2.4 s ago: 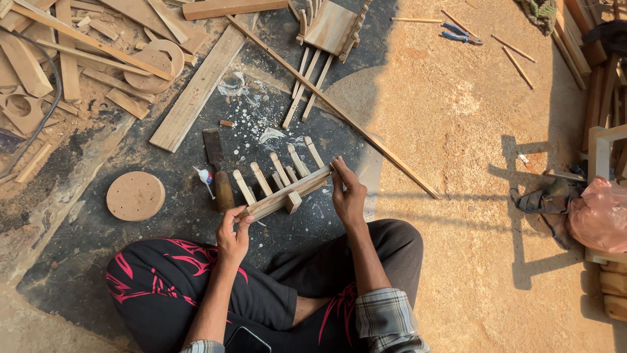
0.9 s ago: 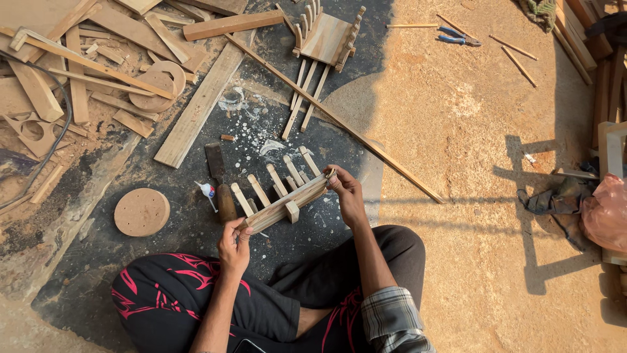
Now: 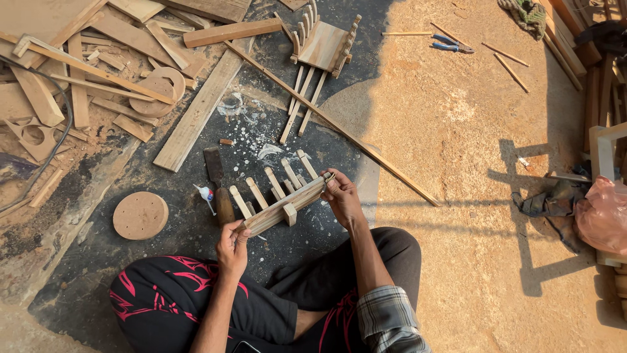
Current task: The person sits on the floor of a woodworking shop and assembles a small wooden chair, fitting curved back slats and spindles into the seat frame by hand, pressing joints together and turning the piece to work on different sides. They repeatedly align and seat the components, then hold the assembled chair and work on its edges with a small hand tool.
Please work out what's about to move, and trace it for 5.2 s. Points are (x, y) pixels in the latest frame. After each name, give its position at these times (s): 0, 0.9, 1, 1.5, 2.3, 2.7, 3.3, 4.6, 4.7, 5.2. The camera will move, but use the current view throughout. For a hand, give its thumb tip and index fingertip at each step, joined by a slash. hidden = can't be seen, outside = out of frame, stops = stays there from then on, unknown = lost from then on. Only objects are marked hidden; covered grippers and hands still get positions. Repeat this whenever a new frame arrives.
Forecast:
right hand: (328, 177)/(325, 169) (331, 175)/(336, 178) (331, 172)/(336, 176) (329, 171)/(334, 178) (333, 175)/(338, 179) (333, 177)/(340, 180) (335, 176)/(327, 169) (325, 177)/(322, 178) stops

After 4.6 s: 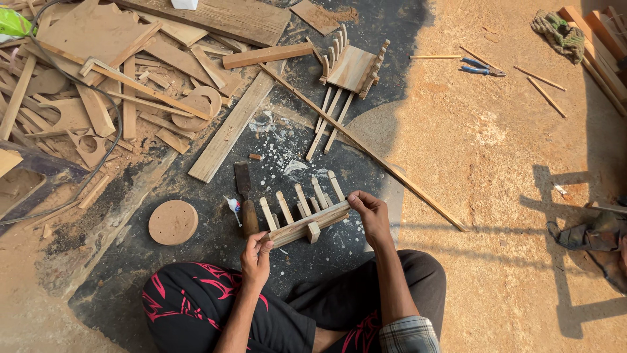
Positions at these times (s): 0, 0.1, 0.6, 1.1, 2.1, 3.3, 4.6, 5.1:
left hand: (271, 239)/(268, 232) (271, 239)/(268, 232) (270, 240)/(267, 233) (266, 243)/(264, 234) (265, 243)/(261, 235) (266, 243)/(262, 235) (260, 246)/(255, 238) (258, 245)/(255, 238)

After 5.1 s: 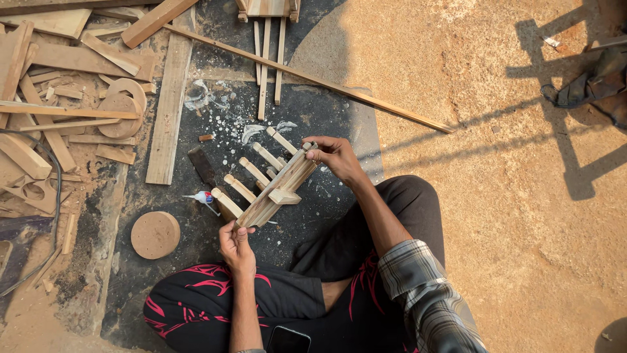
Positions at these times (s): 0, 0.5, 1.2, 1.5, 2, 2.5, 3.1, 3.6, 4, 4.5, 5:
small folded piece of sandpaper: (312, 146) (318, 148) (321, 149) (312, 146) (314, 147) (317, 148) (319, 144) (337, 144) (315, 143) (323, 143) (323, 144)
left hand: (242, 225)/(238, 219) (246, 224)/(241, 218) (248, 223)/(243, 216) (250, 224)/(242, 217) (254, 220)/(247, 214) (261, 223)/(248, 214) (268, 218)/(264, 212) (266, 219)/(262, 218) (267, 219)/(264, 216) stops
right hand: (304, 153)/(301, 140) (312, 153)/(312, 139) (323, 152)/(322, 146) (314, 148)/(316, 144) (328, 157)/(331, 157) (320, 149)/(322, 141) (319, 142)/(320, 145) (338, 144)/(338, 135) (312, 142)/(315, 140) (319, 143)/(322, 143) (323, 146)/(323, 147)

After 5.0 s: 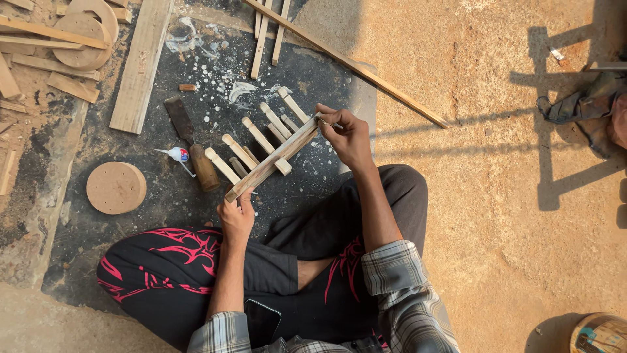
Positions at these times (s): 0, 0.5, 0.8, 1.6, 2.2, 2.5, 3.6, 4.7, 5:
wooden slatted frame with spindles and crossbar: (271, 158) (274, 159) (269, 157) (270, 158) (271, 156) (271, 156) (274, 158) (282, 150) (284, 153)
small folded piece of sandpaper: (320, 119) (348, 102) (329, 117) (344, 111) (318, 128) (319, 122) (319, 118) (338, 128) (341, 129)
left hand: (249, 187)/(246, 183) (249, 188)/(243, 185) (247, 189)/(243, 186) (248, 189)/(244, 185) (248, 187)/(243, 184) (249, 187)/(244, 184) (219, 203)/(182, 189) (319, 137)/(323, 134) (320, 140)/(323, 138)
right hand: (319, 121)/(319, 121) (350, 97)/(349, 100) (327, 118)/(328, 116) (345, 112)/(345, 103) (315, 133)/(317, 121) (320, 127)/(320, 119) (320, 122)/(319, 117) (348, 139)/(343, 125) (350, 147)/(343, 128)

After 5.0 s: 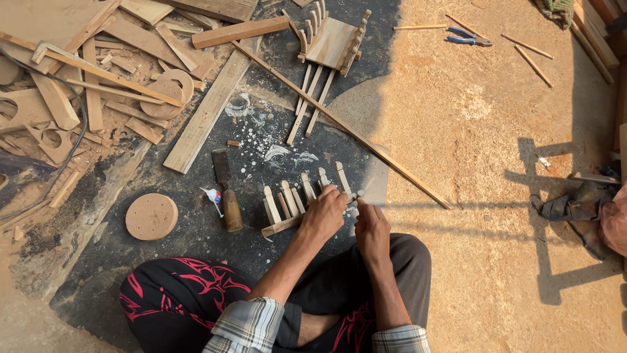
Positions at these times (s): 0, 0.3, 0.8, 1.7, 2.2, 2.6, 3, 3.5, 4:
wooden slatted frame with spindles and crossbar: (304, 211) (301, 211) (301, 211) (300, 213) (299, 212) (288, 208) (293, 249) (288, 232) (290, 224)
small folded piece of sandpaper: (357, 197) (354, 196) (355, 198) (357, 199) (355, 199) (356, 208) (337, 213) (329, 204) (326, 188)
left hand: (337, 204)/(339, 203) (338, 203)/(338, 200) (339, 203)/(340, 200) (342, 206)/(339, 200) (343, 207)/(339, 199) (326, 202)/(323, 189) (311, 218)/(313, 207) (315, 203)/(308, 191) (304, 237)/(287, 207)
right hand: (362, 213)/(358, 196) (361, 214)/(355, 196) (363, 213)/(356, 196) (360, 213)/(360, 200) (361, 216)/(357, 203) (358, 212)/(361, 204) (342, 220)/(343, 213) (331, 209)/(333, 204) (327, 194)/(331, 189)

